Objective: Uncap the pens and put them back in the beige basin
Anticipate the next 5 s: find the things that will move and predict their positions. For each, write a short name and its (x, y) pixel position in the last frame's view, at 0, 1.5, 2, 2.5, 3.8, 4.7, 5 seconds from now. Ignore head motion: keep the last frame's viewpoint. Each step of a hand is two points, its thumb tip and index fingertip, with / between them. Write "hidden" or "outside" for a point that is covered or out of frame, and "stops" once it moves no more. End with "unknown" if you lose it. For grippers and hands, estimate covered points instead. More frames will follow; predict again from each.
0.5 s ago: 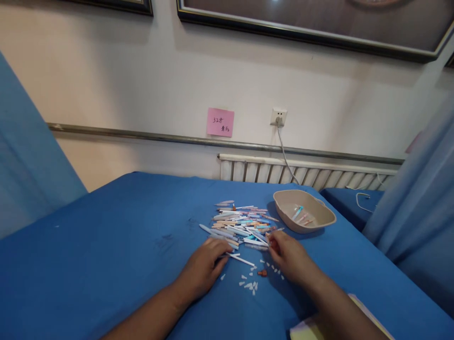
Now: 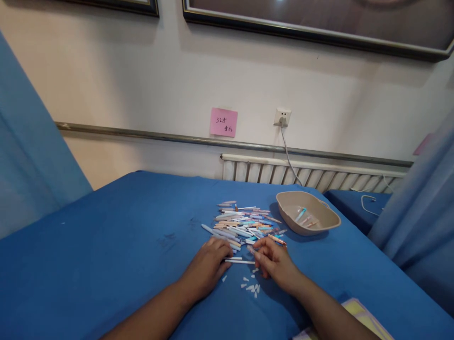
thin white pen refill: (240, 262) (241, 261) (242, 259) (249, 248) (247, 251) (244, 264) (248, 256)
pale pink pen barrel: (223, 249) (223, 249) (223, 249) (223, 249) (223, 252) (230, 263) (230, 261)
left hand: (230, 264)/(234, 264) (230, 259)/(232, 261) (231, 257)/(232, 256) (207, 252)/(212, 252) (223, 256)/(227, 253) (232, 267)/(235, 265) (232, 266)/(235, 267)
right hand: (253, 252)/(253, 251) (259, 245)/(261, 251) (253, 263)/(247, 264) (259, 250)/(256, 254) (259, 250)/(256, 254) (252, 262)/(251, 268) (265, 245)/(262, 250)

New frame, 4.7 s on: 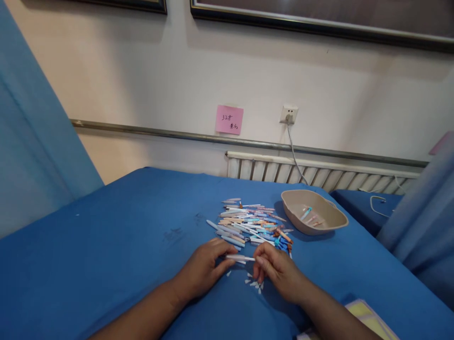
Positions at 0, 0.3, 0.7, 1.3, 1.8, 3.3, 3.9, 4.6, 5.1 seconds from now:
thin white pen refill: (248, 259) (252, 252) (246, 239) (247, 242) (247, 243) hidden hidden hidden hidden
pale pink pen barrel: (234, 257) (234, 255) (232, 247) (233, 249) (234, 249) (236, 255) (234, 255) (234, 254) (237, 257)
pink patterned pen cap section: (262, 256) (262, 256) (262, 256) (266, 248) (264, 243) (263, 248) (255, 256) (256, 253) (252, 258)
left hand: (236, 262)/(239, 260) (236, 261)/(239, 261) (233, 251)/(235, 253) (234, 251)/(235, 256) (234, 252)/(235, 257) (237, 259)/(240, 260) (237, 257)/(239, 259) (238, 256)/(240, 260) (239, 254)/(238, 260)
right hand: (256, 257)/(255, 263) (269, 241)/(266, 247) (276, 252)/(275, 252) (270, 252)/(268, 251) (271, 238)/(272, 243) (263, 248)/(264, 249) (263, 254)/(264, 260) (263, 258)/(263, 256) (258, 259)/(260, 265)

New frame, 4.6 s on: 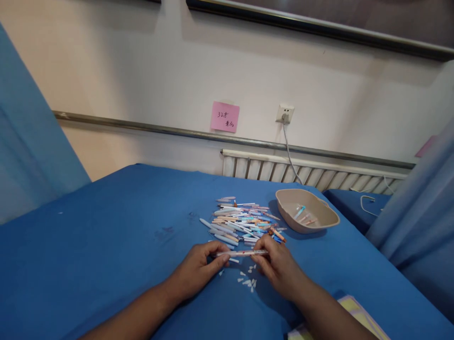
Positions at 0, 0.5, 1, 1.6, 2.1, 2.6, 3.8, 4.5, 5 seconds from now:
pale pink pen barrel: (227, 254) (230, 257) (224, 255) (227, 256) (227, 255) (227, 255) (229, 263) (242, 254) (292, 209)
pink patterned pen cap section: (249, 253) (244, 258) (247, 256) (246, 256) (245, 256) (250, 252) (247, 253) (265, 236) hidden
left hand: (230, 256)/(232, 260) (232, 254)/(230, 260) (232, 258)/(230, 250) (233, 260)/(228, 259) (232, 259)/(228, 259) (230, 259)/(228, 260) (228, 271)/(228, 272) (235, 272)/(236, 273) (228, 261)/(231, 266)
right hand: (255, 258)/(256, 255) (251, 258)/(252, 265) (251, 259)/(254, 262) (252, 254)/(258, 271) (252, 253)/(258, 271) (253, 250)/(254, 254) (260, 257)/(259, 256) (259, 240)/(254, 247) (303, 198)/(305, 197)

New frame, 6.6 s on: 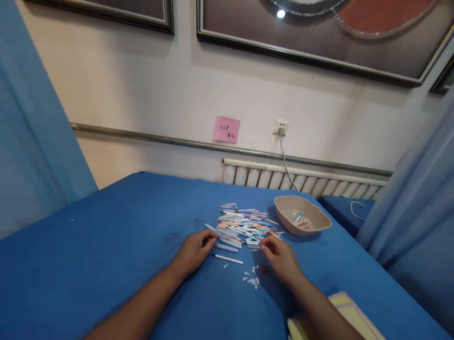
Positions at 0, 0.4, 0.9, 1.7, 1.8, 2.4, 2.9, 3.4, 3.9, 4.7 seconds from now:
white pen refill with dark tip: (228, 259) (228, 259) (233, 254) (248, 250) (249, 252) (255, 246) (256, 246) (255, 246) (255, 246) (245, 257)
left hand: (216, 240)/(219, 241) (218, 246)/(219, 249) (219, 256)/(219, 260) (231, 260)/(235, 263) (233, 262)/(236, 264) (233, 259)/(235, 256) stops
right hand: (261, 244)/(260, 248) (265, 241)/(265, 244) (253, 261)/(251, 263) (250, 259)/(247, 257) (251, 256)/(248, 254) (264, 244)/(260, 247) (263, 244)/(259, 247) (263, 246)/(259, 248) (262, 247)/(259, 249) (250, 263)/(250, 271)

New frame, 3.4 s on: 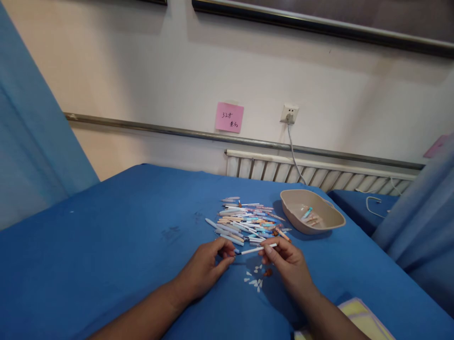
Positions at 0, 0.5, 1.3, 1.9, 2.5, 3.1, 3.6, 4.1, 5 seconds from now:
white pen refill with dark tip: (256, 249) (256, 250) (244, 262) (249, 253) (253, 246) (251, 248) (251, 249) stops
left hand: (232, 258)/(235, 256) (233, 258)/(236, 256) (234, 259)/(236, 257) (230, 258)/(236, 243) (228, 253)/(228, 250) (226, 244)/(229, 243) (226, 243)/(229, 242) (226, 244)/(229, 243) (232, 254)/(234, 254)
right hand: (266, 247)/(262, 248) (265, 248)/(261, 249) (251, 265)/(251, 272) (253, 258)/(254, 263) (256, 251)/(257, 256) (256, 254)/(255, 259) (256, 255)/(255, 261) (256, 255)/(255, 261) (259, 255)/(253, 258)

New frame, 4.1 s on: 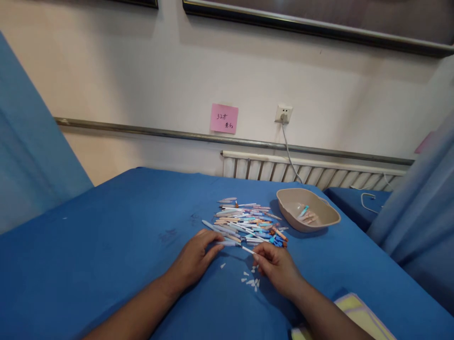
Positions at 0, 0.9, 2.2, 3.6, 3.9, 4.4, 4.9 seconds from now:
white pen refill with dark tip: (248, 250) (247, 252) (252, 261) (235, 231) (237, 232) (238, 234) (242, 244)
pale blue pen barrel: (227, 243) (228, 252) (237, 265) (227, 241) (229, 242) (229, 244) (233, 250)
left hand: (222, 245)/(226, 244) (228, 255)/(231, 255) (240, 268)/(244, 272) (232, 246)/(229, 245) (233, 249)/(231, 247) (233, 250)/(231, 249) (234, 255)/(236, 254)
right hand: (253, 255)/(252, 261) (256, 255)/(250, 258) (267, 242)/(265, 241) (265, 253)/(259, 248) (267, 252)/(264, 249) (269, 251)/(264, 250) (267, 233)/(271, 247)

